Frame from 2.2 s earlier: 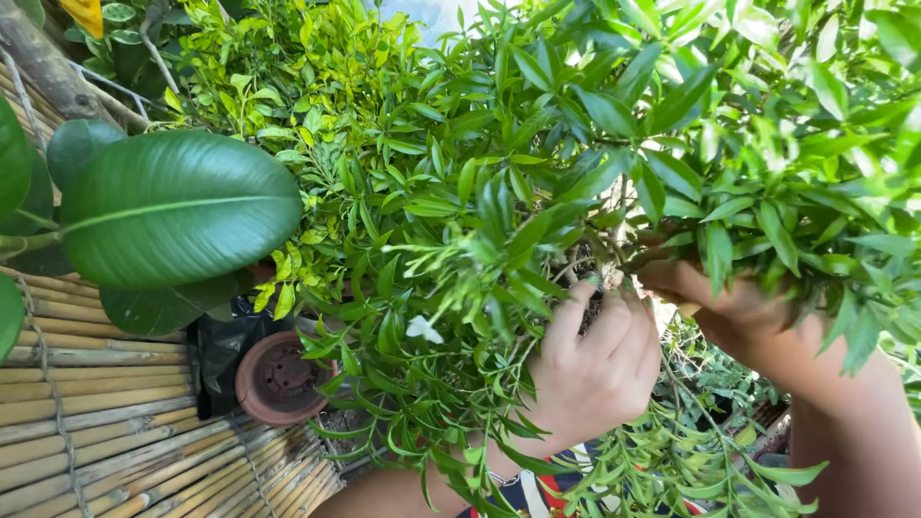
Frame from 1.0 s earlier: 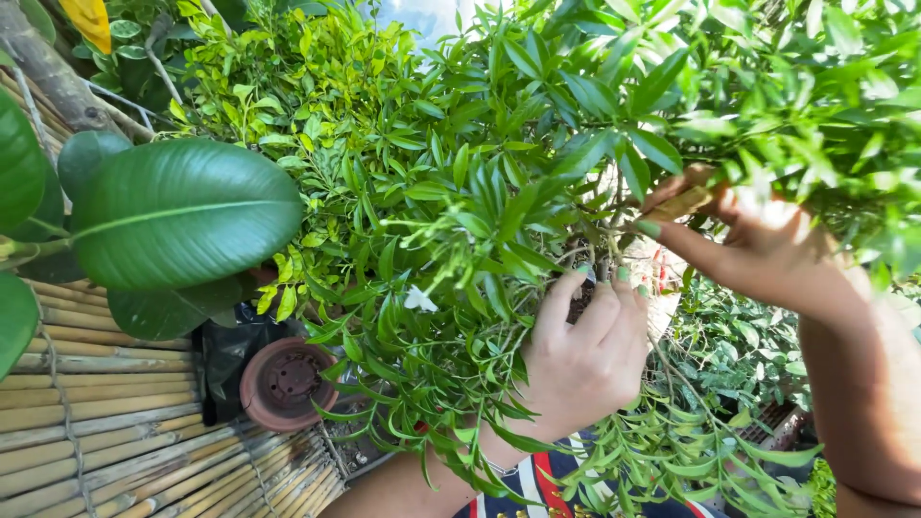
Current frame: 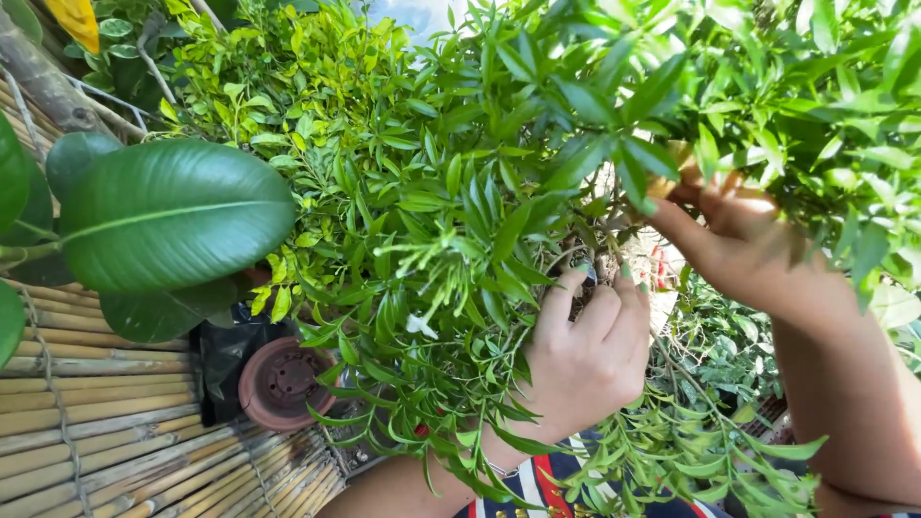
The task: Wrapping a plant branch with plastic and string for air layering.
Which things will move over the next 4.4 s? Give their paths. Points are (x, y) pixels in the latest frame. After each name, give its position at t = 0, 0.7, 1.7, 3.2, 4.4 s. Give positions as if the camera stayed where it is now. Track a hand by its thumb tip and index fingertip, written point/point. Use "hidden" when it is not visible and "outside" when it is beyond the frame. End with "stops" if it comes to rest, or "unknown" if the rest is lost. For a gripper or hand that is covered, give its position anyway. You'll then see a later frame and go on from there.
small wooden-handled knife: (658, 190) (612, 192) (623, 187) (631, 193) (626, 202)
right hand: (657, 211)/(658, 197) (619, 212)/(641, 187) (628, 201)/(663, 180) (644, 207)/(639, 182) (639, 196)/(672, 188)

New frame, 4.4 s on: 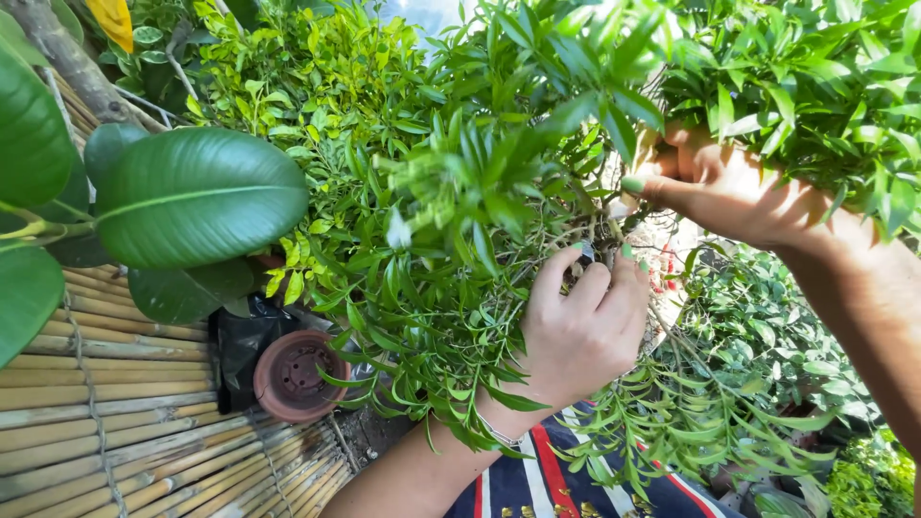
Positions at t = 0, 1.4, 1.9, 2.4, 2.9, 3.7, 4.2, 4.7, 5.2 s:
small wooden-handled knife: (630, 193) (629, 197) (620, 176) (674, 157) (639, 161) (557, 197) (548, 202) (599, 172) (595, 258)
left hand: (629, 295)/(630, 267) (640, 73)/(605, 76) (632, 66)/(612, 41) (644, 66)/(621, 55) (604, 85)/(591, 77) (537, 115)/(551, 71) (531, 113)/(542, 82) (554, 95)/(543, 85) (534, 139)/(524, 120)
right hand: (642, 186)/(676, 178) (632, 202)/(632, 187) (623, 189)/(617, 179) (677, 153)/(692, 165) (643, 181)/(644, 173) (565, 193)/(557, 180) (553, 182)/(546, 166) (625, 158)/(599, 161) (613, 272)/(599, 265)

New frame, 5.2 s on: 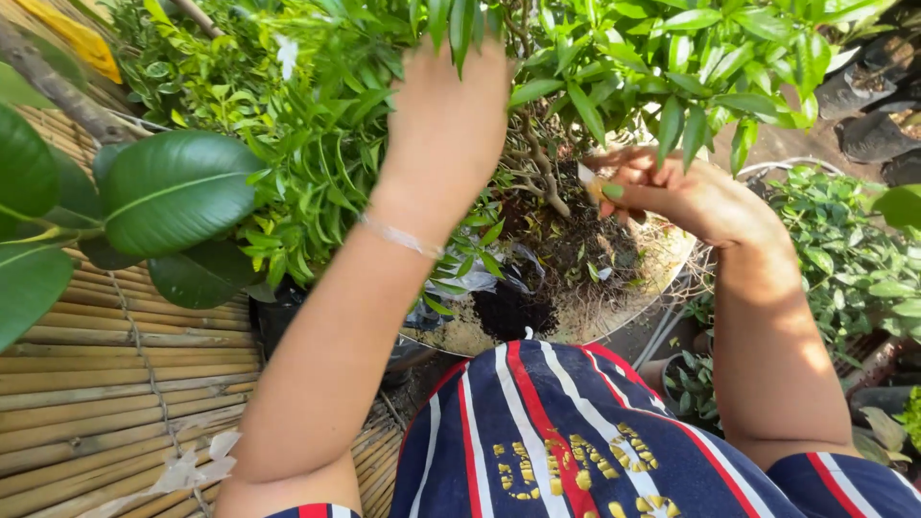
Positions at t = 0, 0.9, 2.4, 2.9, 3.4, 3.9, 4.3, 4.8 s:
small wooden-handled knife: (596, 186) (650, 212) hidden hidden hidden hidden hidden hidden
clear plastic strip: hidden hidden (407, 270) (409, 265) (424, 263) (462, 250) (444, 279) (483, 301)
left hand: (493, 72)/(481, 55) (669, 195)/(662, 182) (445, 276)/(439, 267) (419, 298)/(414, 292) (423, 281)/(428, 267) (467, 257)/(472, 245) (384, 292)/(389, 283) (479, 308)/(447, 269)
right hand: (615, 196)/(601, 193) (656, 194)/(655, 193) (589, 181)/(590, 176) (616, 161)/(622, 164) (558, 263)/(554, 253) (482, 286)/(465, 249) (482, 264)/(477, 269) (490, 289)/(482, 293)

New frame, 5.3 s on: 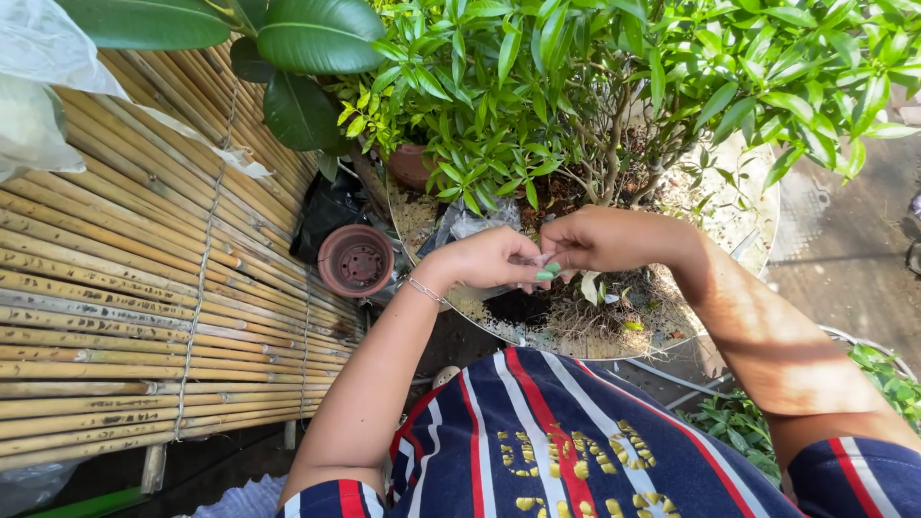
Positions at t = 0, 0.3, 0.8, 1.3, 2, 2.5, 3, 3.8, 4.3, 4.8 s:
clear plastic strip: (555, 272) (552, 255) (520, 241) (483, 288) (504, 255) (477, 268) (481, 293) (516, 272) (549, 259) (565, 247)
clump of dark soil: hidden hidden hidden hidden hidden hidden hidden (518, 250) (535, 235) (558, 220)
left hand: (542, 279)/(546, 284) (545, 253)/(538, 267) (507, 233)/(514, 237) (478, 256)/(459, 236) (503, 257)/(497, 248) (469, 246)/(455, 241) (465, 262)/(479, 259) (511, 259)/(511, 231) (526, 233)/(527, 207) (548, 221)/(551, 193)
right hand: (556, 269)/(554, 266) (557, 257)/(558, 256) (549, 230)/(548, 236) (519, 189)/(520, 180) (510, 244)/(506, 244) (514, 261)/(511, 272) (510, 301)/(498, 272) (527, 252)/(519, 240) (550, 243)/(538, 225) (571, 230)/(567, 214)

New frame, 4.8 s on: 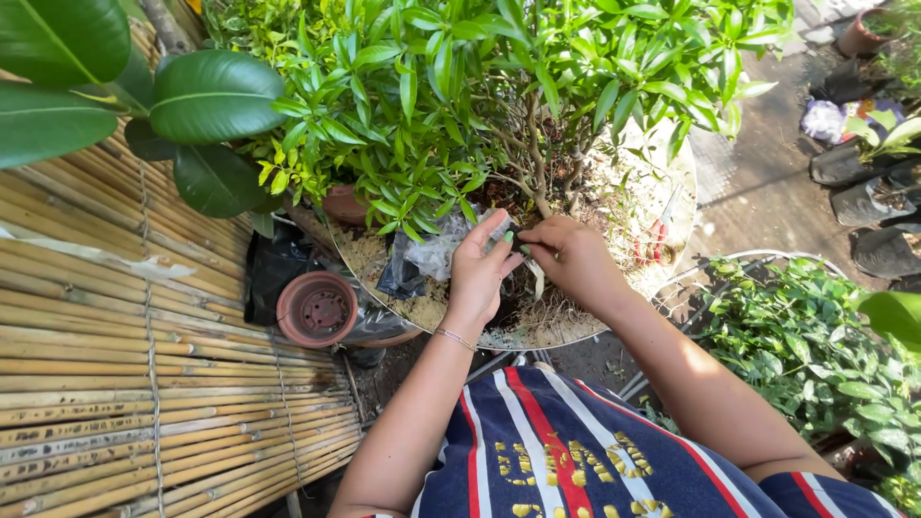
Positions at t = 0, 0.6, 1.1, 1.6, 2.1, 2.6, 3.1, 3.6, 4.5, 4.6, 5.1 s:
clear plastic strip: (530, 265) (559, 236) (612, 134) (635, 69) (559, 77) (526, 94) (531, 109) (527, 98) (546, 86) (549, 88) (559, 73)
clump of dark soil: (517, 240) (540, 203) (601, 113) (614, 40) (537, 49) (523, 57) (535, 71) (520, 62) (527, 69) (528, 69) (545, 63)
left hand: (507, 242)/(503, 213) (520, 208)/(524, 173) (570, 114)/(581, 84) (592, 35)/(601, 11) (510, 42)/(523, 23) (515, 50)/(523, 40) (531, 66)/(538, 65) (518, 51)/(523, 56) (516, 47)/(529, 56) (515, 51)/(530, 51) (529, 60)/(537, 27)
right hand: (531, 250)/(524, 236) (572, 152)/(549, 121) (614, 43)/(590, 49) (655, 20)/(631, 26) (588, 53)/(565, 39) (554, 65)/(540, 68) (559, 71)/(545, 65) (550, 60)/(533, 53) (563, 62)/(555, 67) (567, 67)/(563, 60) (573, 50)/(553, 38)

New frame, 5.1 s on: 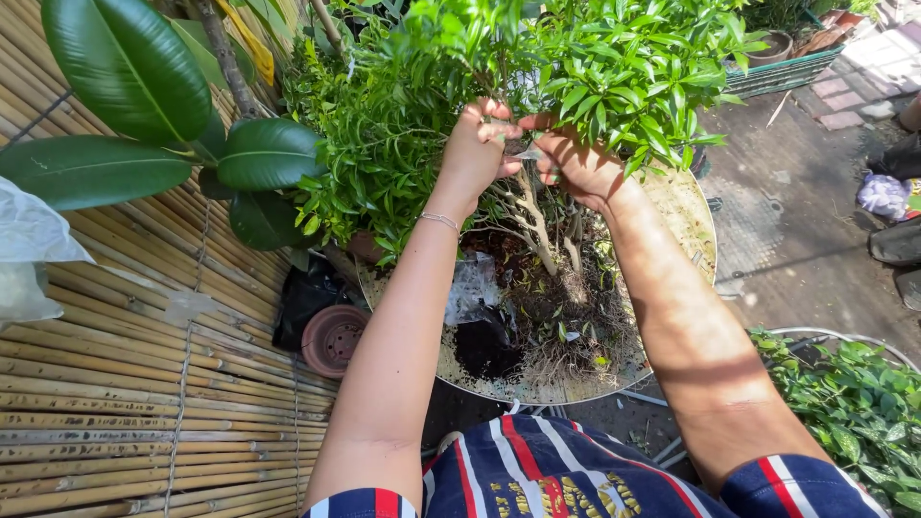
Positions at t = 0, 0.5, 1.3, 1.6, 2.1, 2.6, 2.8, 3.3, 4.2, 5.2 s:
clear plastic strip: (528, 154) (531, 155) (536, 116) (543, 107) (529, 106) (524, 125) (526, 127) (532, 142) (512, 138) (533, 167)
left hand: (500, 143)/(508, 116) (514, 142)/(496, 92) (517, 148)/(512, 119) (512, 128)/(512, 124) (505, 131)/(505, 111) (511, 126)/(507, 124) (517, 129)/(518, 121) (504, 135)/(500, 140) (498, 137)/(489, 139) (498, 147)/(493, 130)
right hand: (537, 136)/(522, 124) (531, 124)/(538, 137) (550, 115)/(555, 119) (562, 107)/(567, 110) (538, 116)/(541, 115) (534, 127)/(537, 123) (535, 126)/(539, 124) (536, 121)/(536, 130) (519, 128)/(527, 147) (534, 155)/(532, 139)

